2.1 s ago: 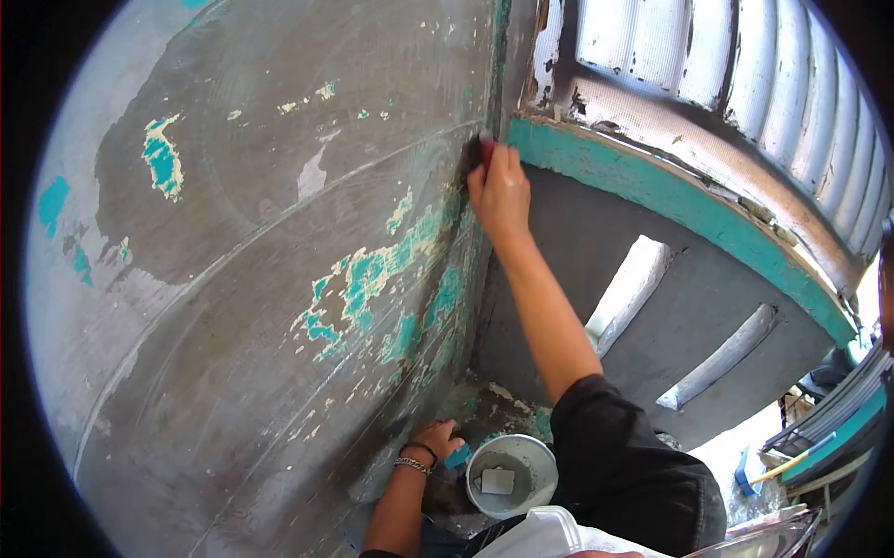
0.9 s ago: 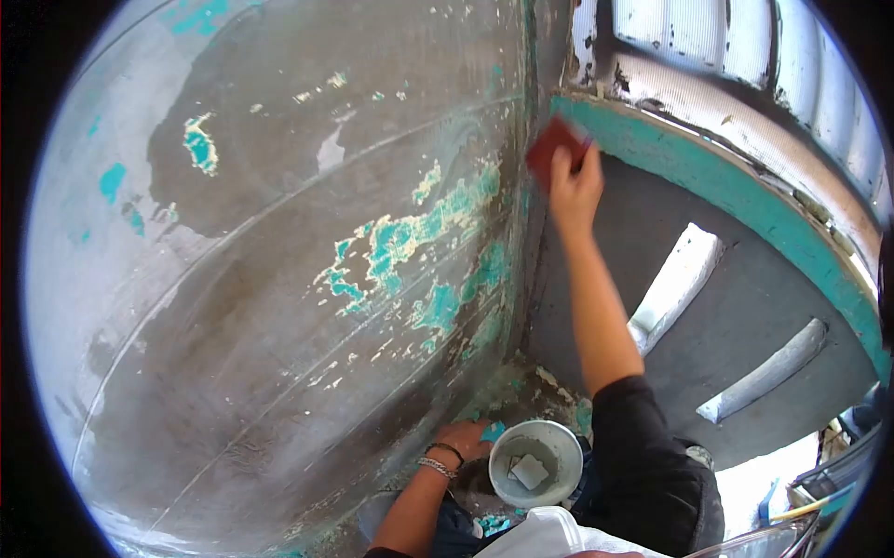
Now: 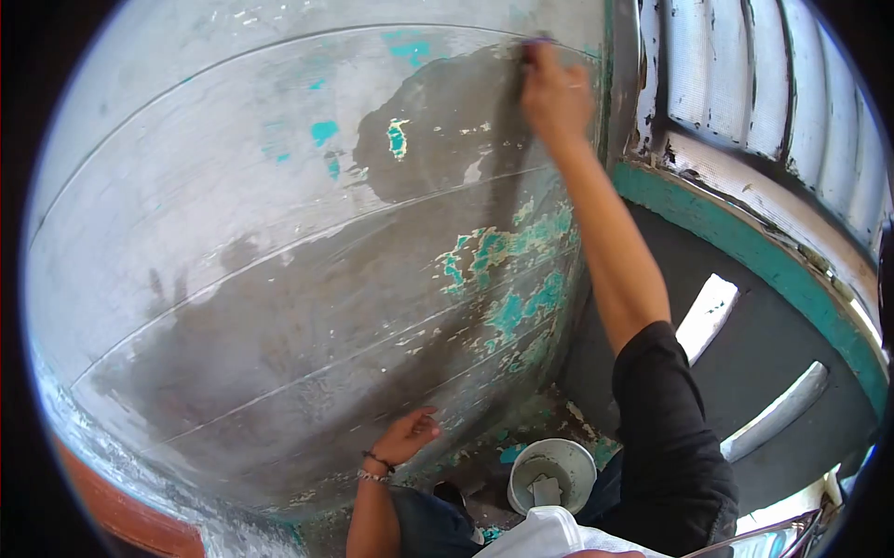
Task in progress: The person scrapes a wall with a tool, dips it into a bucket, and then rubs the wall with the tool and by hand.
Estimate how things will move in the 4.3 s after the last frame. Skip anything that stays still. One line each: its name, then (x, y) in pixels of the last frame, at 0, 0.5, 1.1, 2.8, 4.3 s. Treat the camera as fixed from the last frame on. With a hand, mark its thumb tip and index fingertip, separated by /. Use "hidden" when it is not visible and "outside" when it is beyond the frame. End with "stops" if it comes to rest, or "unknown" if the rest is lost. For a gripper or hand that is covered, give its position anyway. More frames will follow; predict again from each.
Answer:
purple and red sanding block: (535, 50) (408, 50) (358, 84) (559, 262) (363, 75)
left hand: (440, 431)/(438, 410) (370, 463)/(369, 442) (304, 511)/(296, 487) outside (288, 540)/(281, 534)
right hand: (526, 69)/(529, 52) (431, 88)/(426, 58) (392, 103)/(379, 66) (568, 273)/(563, 261) (395, 92)/(388, 56)

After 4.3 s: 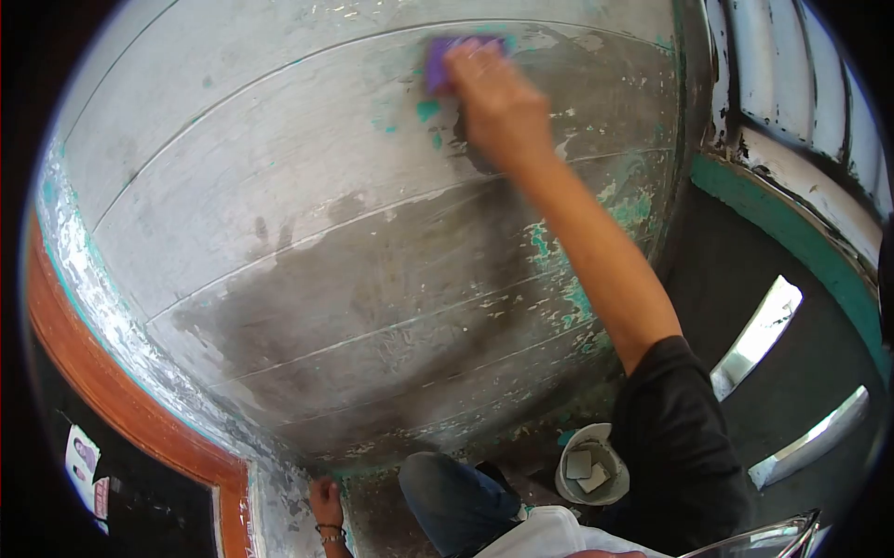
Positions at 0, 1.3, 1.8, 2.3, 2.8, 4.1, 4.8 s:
purple and red sanding block: (458, 63) (424, 76) (340, 162) (329, 198) (488, 189) (359, 221) (439, 21)
left hand: (335, 485)/(329, 479) (326, 497)/(319, 489) (320, 470)/(312, 460) (298, 418)/(275, 401) (265, 385)/(212, 368) (291, 379)/(224, 367) (295, 378)/(224, 368)
right hand: (487, 78)/(479, 47) (445, 90)/(460, 55) (367, 160)/(372, 130) (346, 223)/(344, 184) (538, 169)/(565, 157) (379, 212)/(374, 186) (426, 58)/(445, 25)

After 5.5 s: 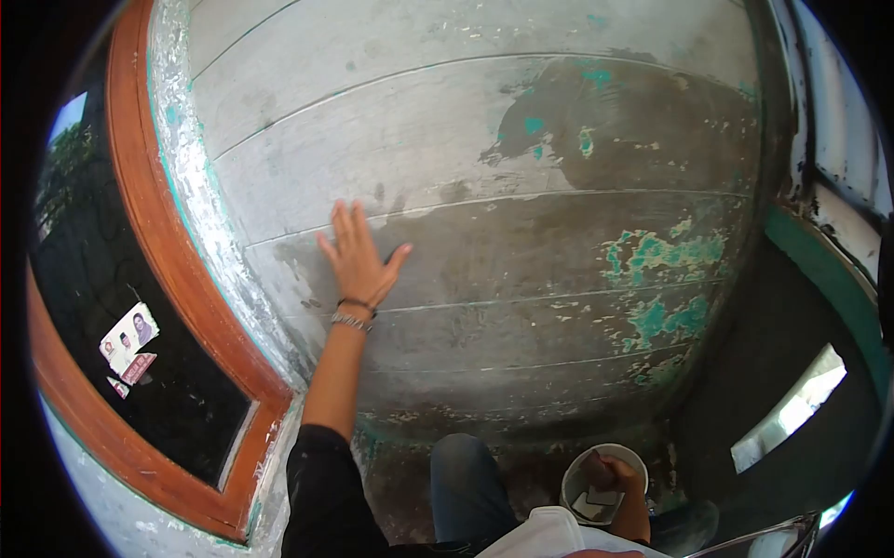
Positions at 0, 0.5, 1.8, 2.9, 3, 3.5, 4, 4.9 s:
purple and red sanding block: (598, 470) hidden (540, 117) (373, 161) (412, 147) (433, 159) (489, 146) (540, 341)
left hand: (404, 248)/(347, 207) (432, 243)/(357, 199) (426, 263)/(365, 209) (367, 242)/(321, 196) (356, 250)/(309, 205) (368, 249)/(310, 206) (368, 247)/(310, 206) (516, 344)/(529, 297)
right hand: (604, 452)/(594, 458) (583, 459)/(578, 465) (525, 149)/(537, 113) (400, 180)/(375, 156) (428, 170)/(403, 144) (444, 173)/(415, 150) (492, 166)/(469, 135) (567, 323)/(527, 326)

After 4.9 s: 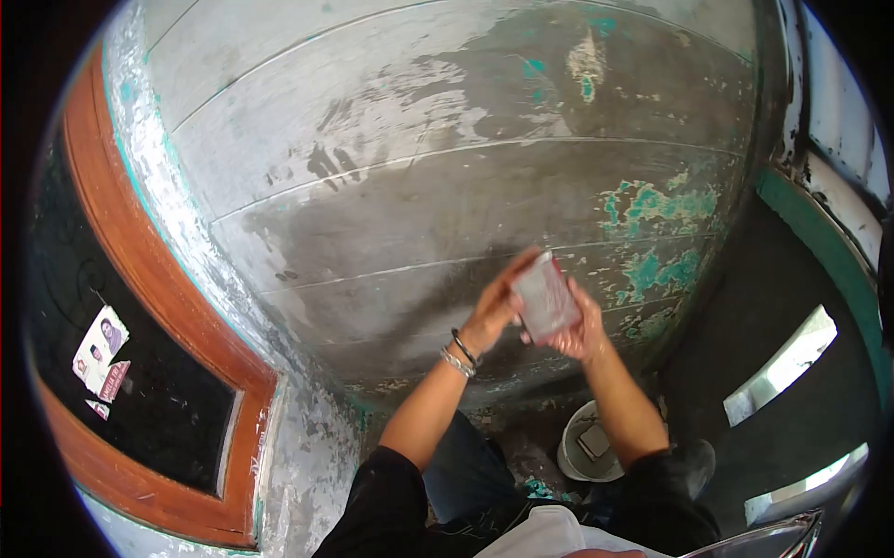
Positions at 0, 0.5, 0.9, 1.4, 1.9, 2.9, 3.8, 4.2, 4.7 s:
purple and red sanding block: (545, 297) (591, 366) (611, 442) (621, 362) (613, 195) (397, 56) (390, 74) (346, 106) (300, 146)
left hand: (524, 302)/(529, 250) (600, 390)/(597, 349) (610, 453)/(612, 429) (598, 454)/(600, 435) (611, 227)/(632, 185) (408, 72)/(376, 31) (420, 97)/(376, 61) unknown
right hand: (571, 276)/(527, 281) (614, 380)/(615, 376) (712, 388)/(717, 375) (701, 392)/(704, 375) (676, 373)/(680, 358) (654, 386)/(654, 375) (647, 383)/(644, 371) (652, 386)/(651, 376) (666, 395)/(664, 386)

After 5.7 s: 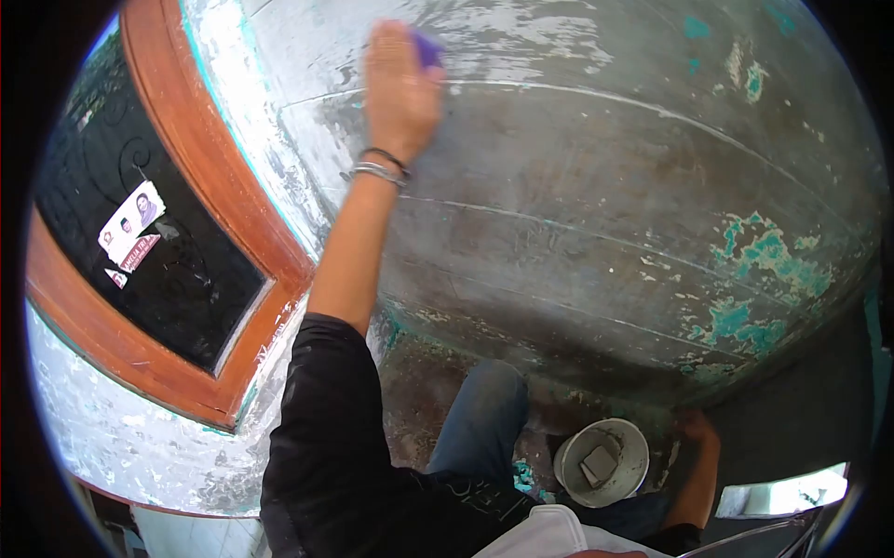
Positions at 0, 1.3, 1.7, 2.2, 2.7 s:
purple and red sanding block: (423, 52) hidden hidden (605, 463) (626, 435)
left hand: (442, 67)/(400, 24) (597, 456)/(600, 445) (582, 459)/(584, 452) (613, 461)/(620, 446) (622, 445)/(636, 425)
right hand: (673, 424)/(676, 410) (699, 444)/(709, 427) (689, 445)/(697, 426) (686, 433)/(694, 417) (689, 417)/(698, 401)

